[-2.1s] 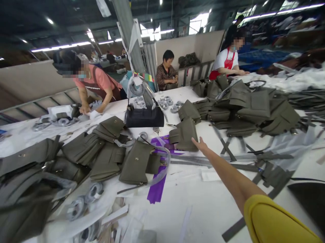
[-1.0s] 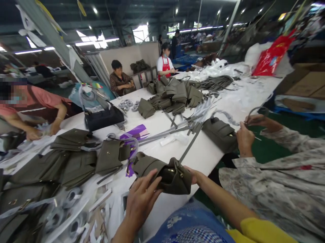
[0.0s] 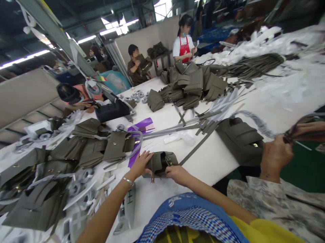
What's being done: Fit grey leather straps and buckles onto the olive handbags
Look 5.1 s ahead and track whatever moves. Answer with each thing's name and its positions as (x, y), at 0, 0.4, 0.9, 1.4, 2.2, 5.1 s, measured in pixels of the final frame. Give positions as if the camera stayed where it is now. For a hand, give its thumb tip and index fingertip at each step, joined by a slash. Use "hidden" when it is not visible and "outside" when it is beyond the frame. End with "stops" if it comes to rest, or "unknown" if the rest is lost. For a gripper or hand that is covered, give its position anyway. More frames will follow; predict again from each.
grey leather strap with plastic sleeve: hidden hidden hidden (169, 131) (156, 160) (180, 179)
left hand: (150, 169)/(153, 152) (155, 166)/(159, 152) (158, 167)/(160, 161) (156, 170)/(158, 164) (141, 166)/(138, 175) (181, 178)/(178, 188)
right hand: (169, 175)/(167, 177) (176, 164)/(172, 163) (181, 131)/(179, 129) (174, 131)/(172, 131) (180, 158)/(178, 157) (187, 173)/(184, 170)

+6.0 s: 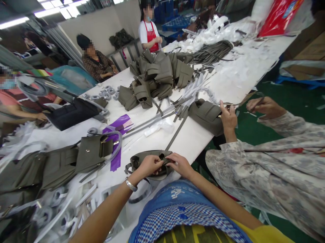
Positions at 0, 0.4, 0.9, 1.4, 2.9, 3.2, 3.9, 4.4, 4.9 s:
olive leather handbag: (150, 164) (149, 164) (150, 163) (150, 164) (150, 163) (153, 163) (156, 162) stops
grey leather strap with plastic sleeve: (145, 184) (147, 188) (160, 176) (152, 188) (173, 174) (174, 173) (174, 174) (168, 169) (167, 167)
left hand: (165, 161)/(161, 169) (165, 161)/(162, 167) (164, 162)/(163, 167) (165, 161)/(162, 169) (169, 170)/(167, 162) (169, 167)/(167, 161) (168, 168)/(166, 162) (167, 168)/(163, 164) (166, 167)/(162, 163)
right hand: (167, 164)/(165, 159) (167, 165)/(164, 160) (168, 166)/(166, 159) (168, 163)/(165, 160) (171, 165)/(171, 168) (175, 162)/(174, 164) (179, 159)/(176, 154) (170, 167)/(169, 166) (170, 166)/(170, 166)

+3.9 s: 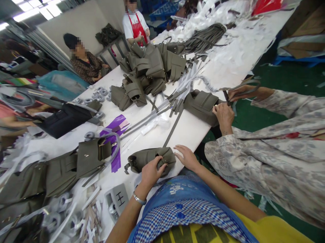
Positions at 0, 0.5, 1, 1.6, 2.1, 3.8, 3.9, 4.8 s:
olive leather handbag: (151, 161) (153, 161) (154, 160) (148, 163) (125, 173) (125, 173) (125, 173) (150, 163)
grey leather strap with plastic sleeve: (172, 170) (166, 165) (164, 164) (161, 174) (148, 179) (70, 165) (76, 171) (175, 156)
left hand: (165, 165)/(163, 159) (165, 164)/(160, 161) (164, 163)/(160, 160) (160, 163)/(158, 158) (133, 183)/(144, 179) unknown
right hand: (176, 155)/(173, 150) (168, 163)/(167, 162) (167, 162)/(168, 162) (167, 162)/(167, 159) (154, 176)/(152, 173) (111, 194)/(104, 156) (81, 188)/(90, 169) (157, 160)/(159, 164)

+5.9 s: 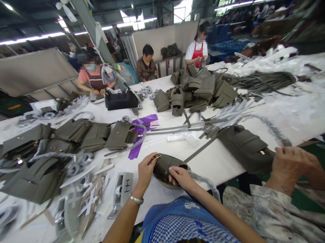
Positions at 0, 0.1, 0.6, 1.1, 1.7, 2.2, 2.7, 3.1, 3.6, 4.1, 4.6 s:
olive leather handbag: (169, 171) (169, 171) (168, 171) (168, 172) (169, 176) (172, 181) (170, 182) (170, 183) (170, 182) (171, 183) (172, 182)
grey leather strap with plastic sleeve: (199, 179) (199, 179) (193, 183) (193, 181) (203, 178) (188, 147) (189, 153) (183, 165) (187, 167) stops
left hand: (157, 158)/(158, 154) (157, 158)/(157, 154) (154, 162)/(155, 157) (157, 162)/(160, 155) (165, 163)/(166, 161) (173, 166)/(175, 165) (176, 169)/(178, 165) (177, 170)/(178, 171) (180, 173)/(182, 168) (178, 170)/(183, 170) (178, 171)/(182, 172)
right hand: (168, 168)/(168, 176) (167, 168)/(166, 175) (166, 167)/(163, 175) (166, 164)/(166, 171) (162, 159)/(162, 153) (206, 129)/(200, 131) (178, 160)/(176, 160) (185, 158)/(184, 158) (192, 161)/(190, 164) (188, 164)/(185, 165) (184, 169)/(182, 172)

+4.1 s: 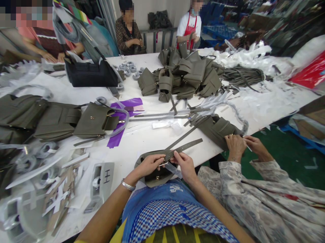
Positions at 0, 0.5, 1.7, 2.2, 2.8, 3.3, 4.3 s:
olive leather handbag: (156, 171) (157, 170) (157, 171) (157, 170) (153, 171) (155, 169) (166, 159)
grey leather strap with plastic sleeve: (173, 155) (172, 157) (177, 161) (176, 171) (161, 165) (145, 162) (161, 149)
left hand: (165, 159)/(169, 158) (165, 160)/(167, 161) (155, 167)/(155, 160) (160, 172)/(158, 157) (141, 164)/(140, 158) (113, 169)/(112, 168) (156, 164)/(154, 158)
right hand: (175, 153)/(171, 153) (171, 157)/(167, 160) (183, 148)/(182, 156) (166, 163)/(173, 171) (159, 167)/(158, 160) (161, 162)/(163, 158) (162, 164)/(155, 149)

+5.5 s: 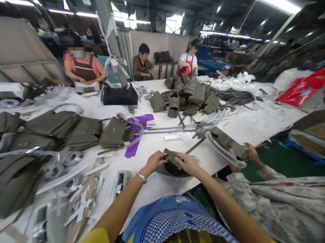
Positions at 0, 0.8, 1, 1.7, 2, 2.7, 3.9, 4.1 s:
olive leather handbag: (174, 165) (179, 175) stops
grey leather strap with plastic sleeve: (172, 157) (186, 167) (183, 168) stops
left hand: (166, 161)/(167, 156) (176, 175)/(176, 169) (176, 175)/(176, 169) (180, 181)/(179, 174) (179, 179)/(179, 174) (179, 178)/(179, 176) (178, 180)/(177, 172) (179, 181)/(177, 175)
right hand: (177, 158)/(175, 158) (192, 157)/(190, 160) (186, 164)/(185, 168) (181, 174)/(185, 179) (178, 174)/(182, 179) (177, 175)/(179, 179) (180, 172)/(183, 178) (180, 173)/(184, 179)

